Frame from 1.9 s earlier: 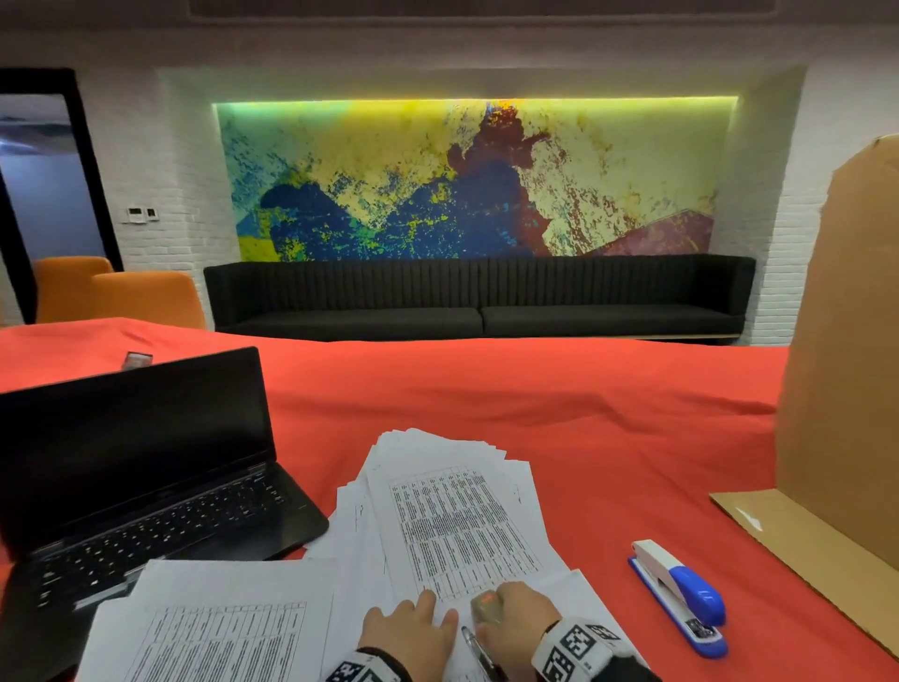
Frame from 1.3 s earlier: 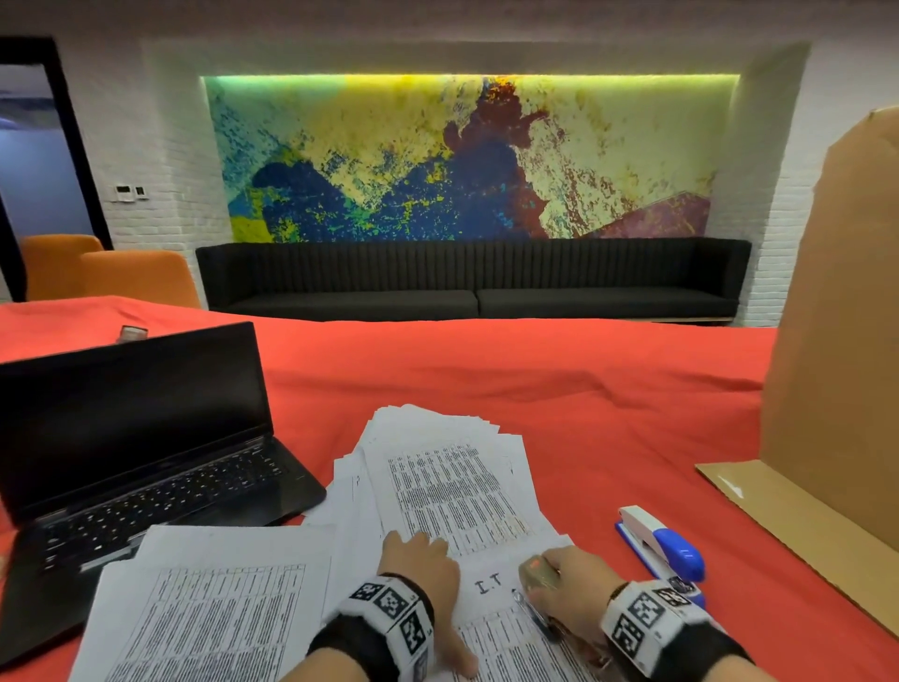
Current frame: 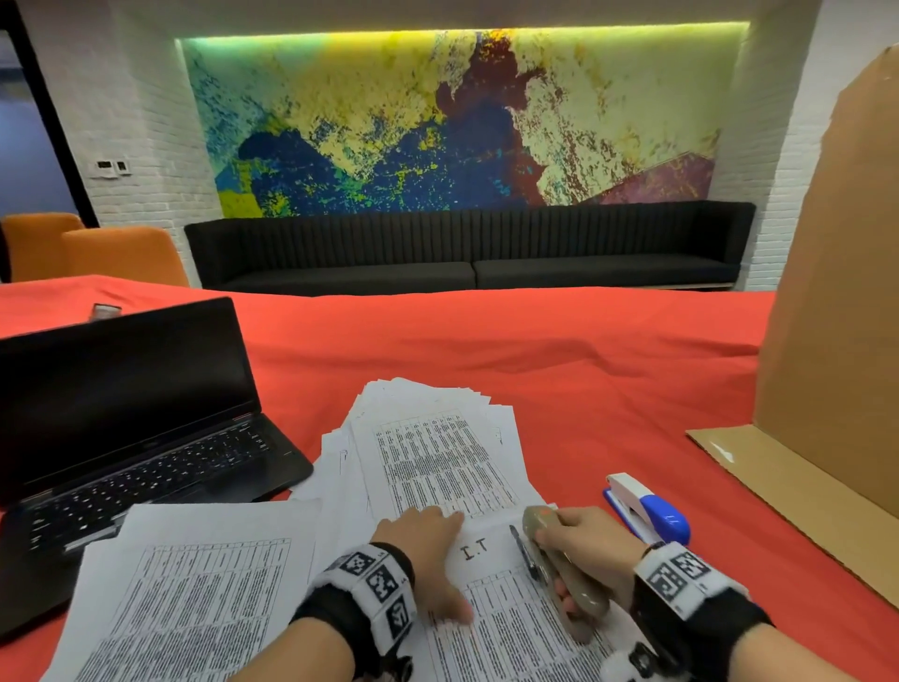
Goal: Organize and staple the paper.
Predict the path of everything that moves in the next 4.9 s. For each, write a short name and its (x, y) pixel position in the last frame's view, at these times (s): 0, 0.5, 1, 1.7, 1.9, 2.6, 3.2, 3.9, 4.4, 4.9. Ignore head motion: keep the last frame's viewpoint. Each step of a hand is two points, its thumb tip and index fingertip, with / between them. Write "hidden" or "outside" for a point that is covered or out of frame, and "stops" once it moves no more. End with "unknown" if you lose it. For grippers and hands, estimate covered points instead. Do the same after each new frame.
blue and white stapler: (646, 512) (646, 512) (646, 512) (646, 512) (646, 512) (646, 512) (646, 512) (646, 512) (646, 512) (658, 493)
beige metal stapler: (562, 574) (525, 598) outside outside outside (610, 639) (608, 518) hidden hidden (660, 568)
paper packet marked I.T: (506, 626) (517, 675) (517, 675) (517, 675) (517, 675) (517, 675) (527, 636) (525, 637) (563, 568) (531, 515)
left hand: (478, 615)/(462, 524) (506, 625)/(509, 594) (314, 678)/outside outside outside (411, 581)/(392, 530) (435, 565)/(422, 544) (401, 455)/(400, 450) (450, 418)/(407, 392) (434, 404)/(417, 381)
right hand: (539, 534)/(536, 548) (487, 520)/(492, 563) (309, 640)/(350, 669) outside outside (581, 605)/(603, 635) (595, 486)/(617, 522) (592, 532)/(580, 514) (626, 482)/(648, 428) (627, 466)/(617, 427)

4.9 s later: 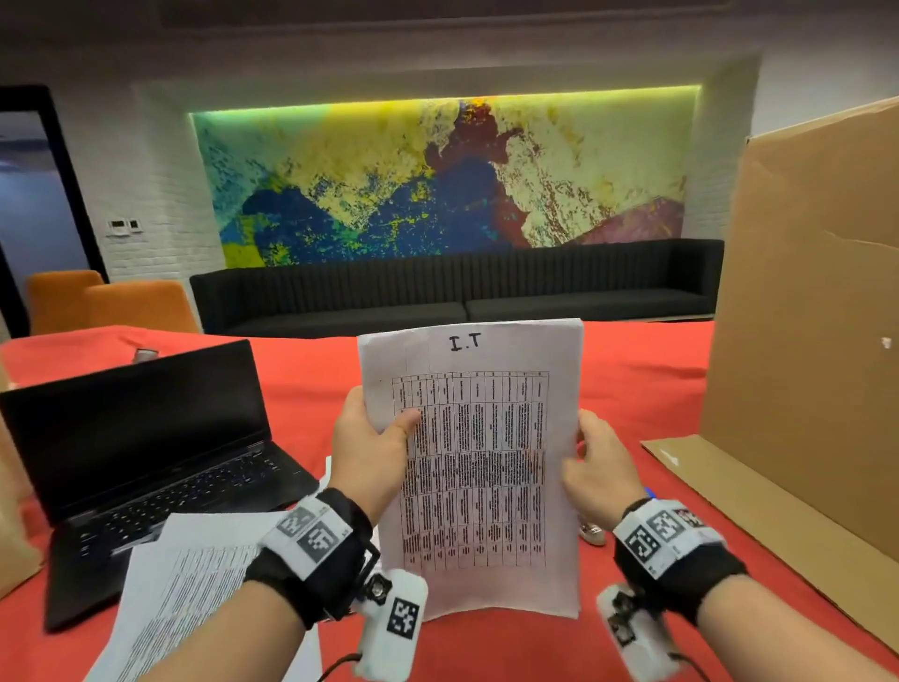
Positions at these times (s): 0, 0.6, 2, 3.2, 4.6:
blue and white stapler: (603, 484) (612, 466) (553, 312) (394, 294) (540, 486)
paper packet marked I.T: (473, 468) (465, 456) (455, 484) (413, 495) (208, 617)
left hand: (414, 408)/(401, 390) (408, 406)/(403, 380) (399, 428)/(397, 398) (351, 461)/(351, 432) (410, 521)/(397, 535)
right hand: (563, 454)/(555, 425) (618, 486)/(629, 479) (520, 297)/(542, 283) (381, 255)/(396, 286) (538, 472)/(556, 478)

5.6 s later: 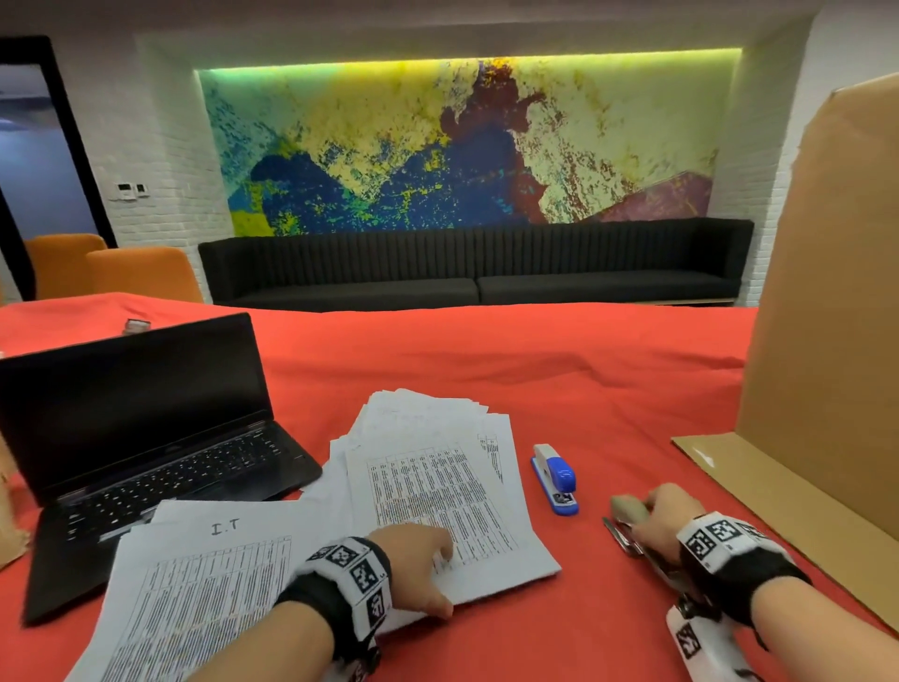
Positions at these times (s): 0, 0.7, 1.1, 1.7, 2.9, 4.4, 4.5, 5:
beige metal stapler: (643, 537) (563, 541) (522, 589) (515, 565) (489, 513) (457, 580) (458, 577) (413, 575)
printed paper packet: (442, 509) (480, 611) (476, 628) (470, 616) (483, 595) (459, 619) (459, 619) (459, 609)
left hand: (449, 601)/(448, 555) outside/(453, 603) (417, 617)/(398, 563) (402, 633)/(381, 573) (439, 642)/(464, 543) (317, 571)/(327, 569) (336, 557)/(341, 567) (374, 580)/(353, 575)
right hand: (618, 509)/(640, 524) (540, 538)/(557, 540) (497, 581)/(513, 572) (496, 543)/(513, 550) (490, 493)/(491, 503) (444, 575)/(456, 581) (445, 572)/(454, 577) (404, 574)/(410, 580)

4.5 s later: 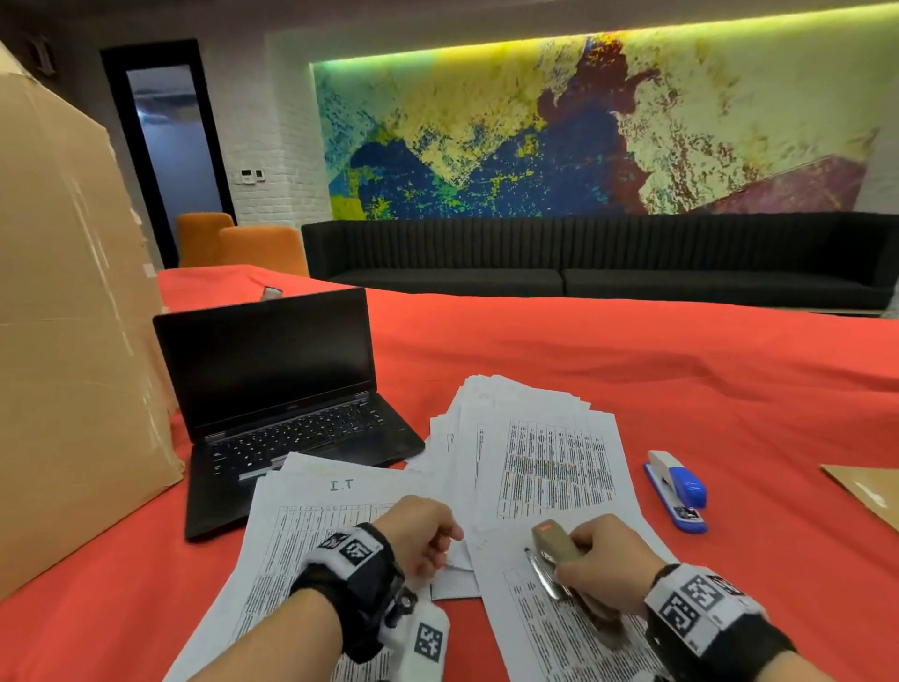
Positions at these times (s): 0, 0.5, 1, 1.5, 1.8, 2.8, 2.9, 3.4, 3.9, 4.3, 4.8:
beige metal stapler: (572, 574) (522, 561) (586, 557) (578, 550) (550, 529) (396, 604) (357, 635) outside (323, 681) (504, 623) (742, 564)
printed paper packet: (576, 619) (574, 607) (573, 604) (574, 603) (559, 588) (646, 625) (646, 625) (646, 625) (646, 625) (646, 625) (648, 646)
left hand: (448, 530)/(454, 541) (480, 560)/(458, 551) (489, 544)/(477, 513) (516, 556)/(490, 522) (513, 552)/(491, 516) (357, 602)/(345, 614) (268, 638)/(252, 651) outside outside (363, 567)/(381, 581) (527, 544)/(492, 507)
right hand: (560, 566)/(571, 573) (516, 560)/(520, 566) (588, 558)/(586, 562) (578, 546)/(580, 548) (554, 529)/(560, 533) (410, 620)/(410, 618) (366, 655)/(368, 643) outside (305, 671)/(326, 675) (492, 609)/(500, 619) (718, 520)/(748, 566)

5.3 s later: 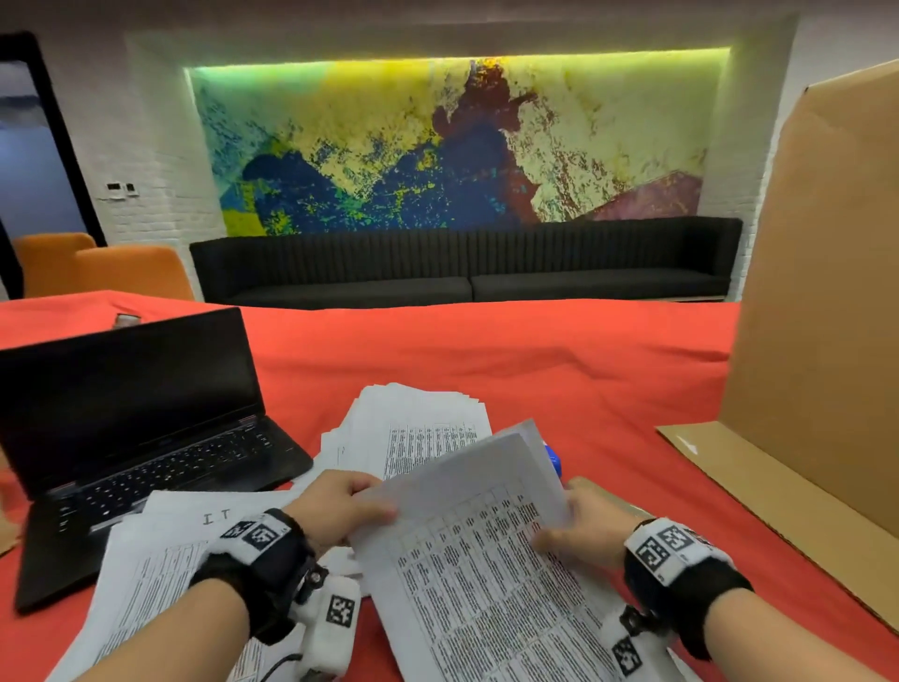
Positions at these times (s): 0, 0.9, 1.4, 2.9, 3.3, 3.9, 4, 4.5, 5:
blue and white stapler: (553, 461) hidden hidden (590, 367) (618, 438) (655, 375) (702, 296) (593, 222) (513, 221)
printed paper packet: (492, 577) (522, 515) (527, 516) (434, 446) (477, 471) (505, 478) (503, 480) (515, 477) (515, 482)
left hand: (403, 515)/(394, 509) (431, 362)/(388, 308) (446, 347)/(412, 321) (382, 406)/(384, 393) (418, 419)/(409, 399) (456, 447)/(448, 433) (455, 449)/(448, 430) (471, 457)/(463, 429) (477, 452)/(468, 422)
right hand: (527, 538)/(540, 530) (615, 426)/(630, 354) (640, 358)/(618, 287) (572, 366)/(575, 353) (592, 462)/(566, 426) (594, 380)/(627, 358) (628, 301)/(658, 265) (542, 222)/(576, 201) (473, 211)/(503, 206)

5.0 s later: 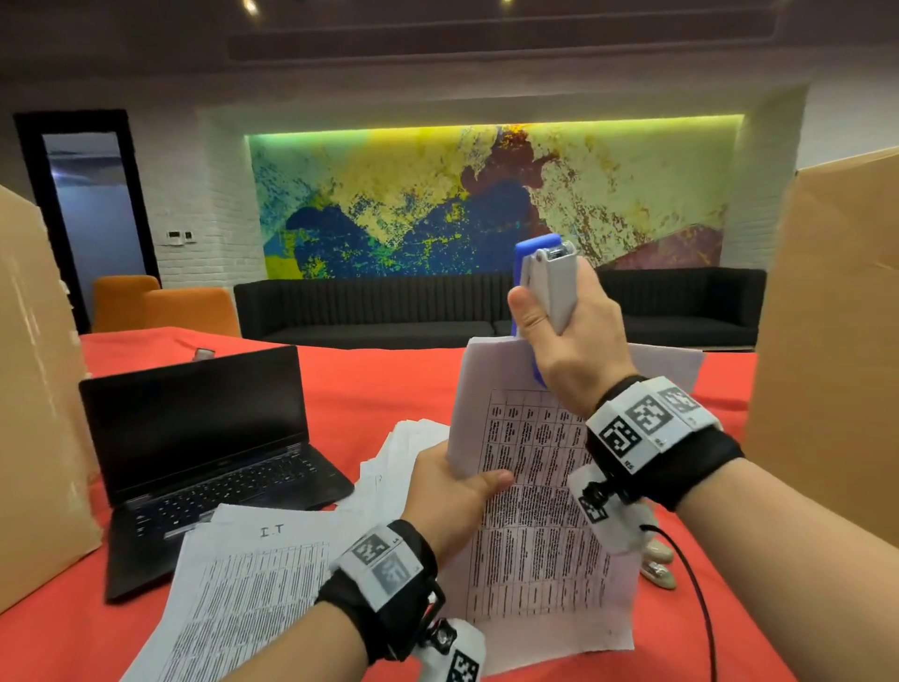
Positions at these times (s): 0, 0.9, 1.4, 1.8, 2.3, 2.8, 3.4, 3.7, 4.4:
blue and white stapler: (544, 295) (503, 467) (517, 534) (533, 524) (548, 483) stops
beige metal stapler: (656, 561) (656, 561) (656, 561) (641, 553) (623, 544) (606, 536) (599, 540) (590, 568) (592, 560)
printed paper packet: (541, 506) (324, 576) (279, 624) (245, 589) stops
printed paper packet: hidden (460, 499) (460, 499) (460, 499) (463, 500) (489, 528) (518, 571) (528, 600) (528, 590)
left hand: (510, 472)/(502, 447) (284, 527)/(268, 531) (310, 529)/(304, 505) (425, 537)/(412, 506) (424, 522)/(407, 495) (464, 605)/(455, 540) (477, 630)/(479, 572) (458, 564)/(450, 542) (424, 509)/(425, 510)
right hand: (514, 285)/(535, 279) (484, 446)/(493, 461) (495, 525)/(515, 531) (520, 504)/(535, 514) (542, 458)/(555, 460) (604, 545)/(607, 516) (595, 537)/(577, 501) (583, 566)/(567, 528) (588, 560)/(575, 528)

